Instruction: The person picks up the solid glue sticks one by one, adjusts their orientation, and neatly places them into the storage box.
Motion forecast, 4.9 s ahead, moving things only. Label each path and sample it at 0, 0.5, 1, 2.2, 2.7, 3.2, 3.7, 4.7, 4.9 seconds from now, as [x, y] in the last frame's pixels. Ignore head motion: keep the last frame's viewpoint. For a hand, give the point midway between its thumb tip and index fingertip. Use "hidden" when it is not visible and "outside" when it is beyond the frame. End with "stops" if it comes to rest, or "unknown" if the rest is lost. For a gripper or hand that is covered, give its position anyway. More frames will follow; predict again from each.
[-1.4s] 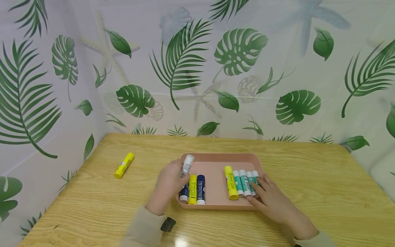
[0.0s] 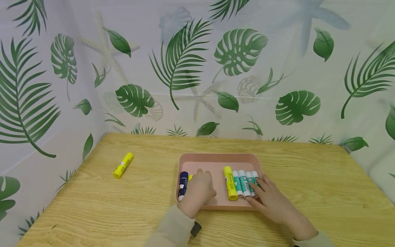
left hand: [217, 183] [217, 183] [219, 181] [209, 175] [198, 172] [186, 165] [179, 161] [177, 161] [176, 161]

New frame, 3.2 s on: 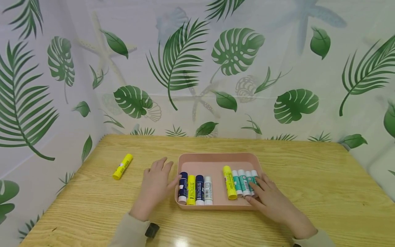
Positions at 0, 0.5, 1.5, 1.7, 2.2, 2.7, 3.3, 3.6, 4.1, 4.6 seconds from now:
yellow glue stick: [122, 167] [122, 167] [122, 167] [122, 167] [122, 167] [123, 167] [124, 167] [126, 167] [143, 167] [176, 164]
left hand: [185, 165] [178, 162] [176, 161] [175, 162] [166, 159] [145, 155] [138, 158] [138, 161] [156, 159] [187, 160]

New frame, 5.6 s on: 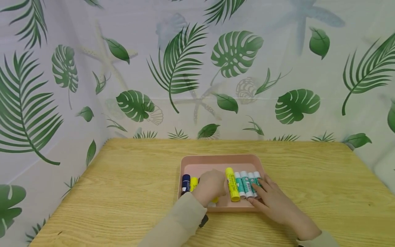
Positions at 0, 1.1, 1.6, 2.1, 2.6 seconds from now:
left hand: [227, 184] [229, 188] [216, 179] [204, 189] [199, 187]

